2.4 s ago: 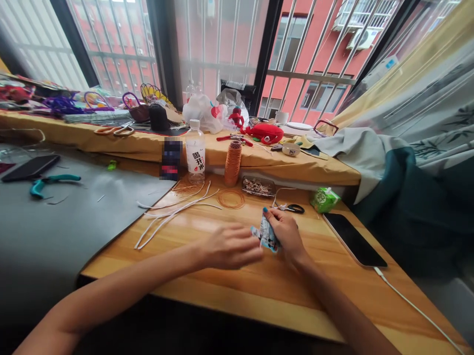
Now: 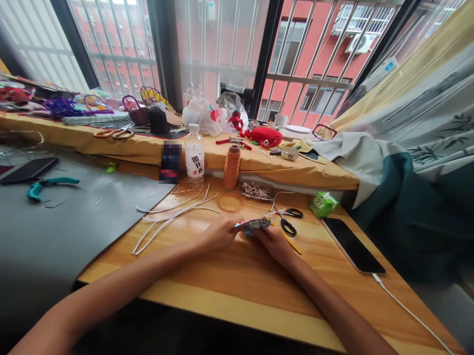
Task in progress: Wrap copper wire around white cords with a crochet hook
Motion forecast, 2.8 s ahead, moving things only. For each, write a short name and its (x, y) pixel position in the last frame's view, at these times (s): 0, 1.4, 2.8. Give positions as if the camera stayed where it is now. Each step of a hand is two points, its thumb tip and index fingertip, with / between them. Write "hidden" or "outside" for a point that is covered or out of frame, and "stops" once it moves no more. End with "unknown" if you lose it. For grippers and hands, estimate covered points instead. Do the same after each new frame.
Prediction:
blue cartoon lollipop wrapper: (253, 226) (255, 236) (258, 218)
torn blue wrapper strip: hidden (225, 236) (211, 234)
left hand: (243, 225)/(242, 233) (247, 215)/(241, 224) (242, 212)/(239, 219)
right hand: (252, 228)/(249, 233) (263, 228)/(252, 228) (265, 214)/(259, 217)

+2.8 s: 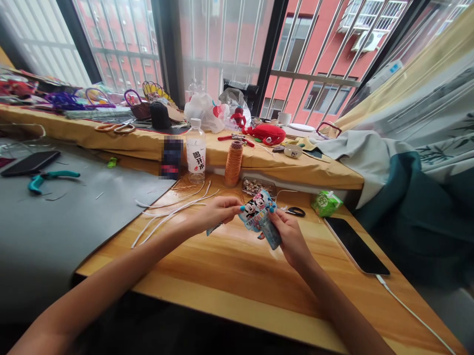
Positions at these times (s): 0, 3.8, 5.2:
blue cartoon lollipop wrapper: (260, 215) (263, 291) (266, 320)
left hand: (244, 208)/(241, 215) outside (251, 332)/(263, 336)
right hand: (267, 210)/(261, 214) (265, 310)/(255, 302) (271, 328)/(257, 319)

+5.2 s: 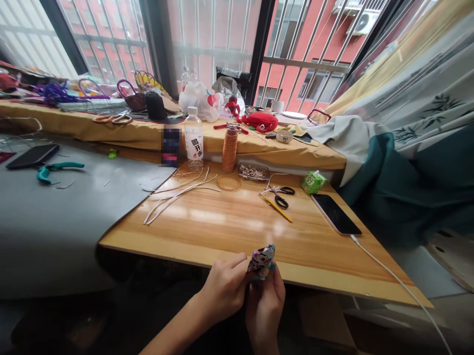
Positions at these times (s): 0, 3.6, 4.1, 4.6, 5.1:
blue cartoon lollipop wrapper: (261, 263) (232, 215) (232, 214) (232, 214) (235, 224)
left hand: (250, 272)/(260, 275) (222, 222)/(222, 237) (222, 222)/(222, 237) (222, 222)/(222, 237) (225, 228)/(218, 244)
right hand: (265, 266)/(255, 264) (247, 314)/(237, 332) (264, 251)/(272, 281) outside/(235, 343) (257, 281)/(246, 278)

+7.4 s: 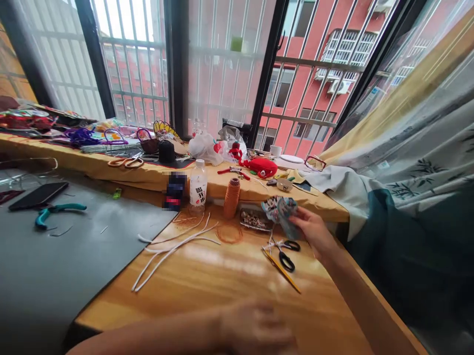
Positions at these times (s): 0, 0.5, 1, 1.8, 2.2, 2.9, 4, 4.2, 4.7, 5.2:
blue cartoon lollipop wrapper: (282, 213) (219, 173) (219, 178) stops
yellow crochet hook: (283, 272) (283, 272) (283, 272) (283, 272) (271, 254) (253, 265) (253, 255) stops
white cord piece with copper wire: (270, 242) (270, 242) (270, 242) (270, 242) (270, 242) (260, 248) (246, 248) stops
right hand: (282, 214)/(278, 210) (222, 174)/(221, 175) (256, 209)/(266, 214) (284, 240)/(283, 238) (271, 259)/(278, 266) (261, 267)/(264, 270) (260, 260)/(255, 257) (265, 258)/(257, 257) (260, 259)/(254, 261) (257, 258)/(254, 260)

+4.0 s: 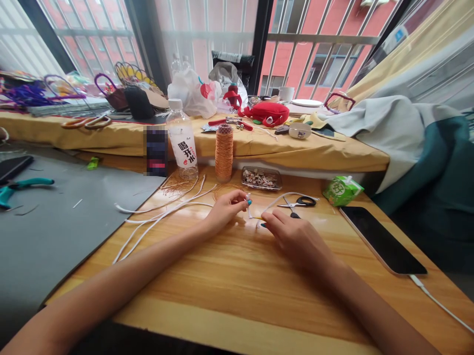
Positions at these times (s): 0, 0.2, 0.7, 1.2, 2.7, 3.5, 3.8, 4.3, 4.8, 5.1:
yellow crochet hook: (260, 219) (260, 221) (260, 224) (259, 221) (278, 219) (276, 226) stops
white cord piece with copper wire: (251, 212) (251, 213) (249, 214) (251, 213) (267, 230) (265, 238) (262, 234) (262, 235) (262, 228) (261, 231)
left hand: (251, 203)/(250, 203) (251, 202)/(250, 202) (251, 202)/(248, 204) (251, 200)/(249, 199) (259, 214)/(269, 215) (261, 226)/(258, 228) (263, 227)/(261, 224) (259, 224)/(261, 227) (262, 225)/(266, 221) (261, 225)/(264, 225)
right hand: (270, 225)/(263, 222) (276, 222)/(265, 222) (270, 224)/(262, 226) (265, 223)/(262, 225) (264, 220)/(267, 232) (260, 232)/(266, 242) (261, 232)/(261, 238) stops

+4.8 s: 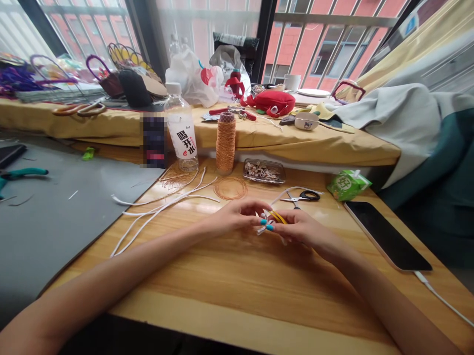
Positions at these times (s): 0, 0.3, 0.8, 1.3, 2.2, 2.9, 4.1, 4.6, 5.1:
yellow crochet hook: (278, 217) (278, 219) (278, 217) (277, 216) (277, 215) (283, 208) (279, 222) (268, 226) (257, 220)
white cord piece with copper wire: (264, 223) (263, 226) (264, 225) (266, 220) (266, 218) (269, 211) (266, 221) (254, 206) (252, 197)
left hand: (265, 220)/(269, 215) (264, 220)/(267, 220) (265, 223)/(270, 221) (265, 226)/(258, 224) (264, 218)/(262, 218) (266, 213)/(265, 204) (268, 218)/(268, 222) (267, 214)/(262, 220) (259, 203)/(260, 200)
right hand: (266, 226)/(267, 231) (267, 226)/(266, 231) (267, 225)/(269, 231) (266, 225)/(269, 229) (263, 222)/(271, 227) (271, 209)/(271, 216) (261, 225)/(267, 240) (260, 226)/(258, 229) (266, 225)/(258, 222)

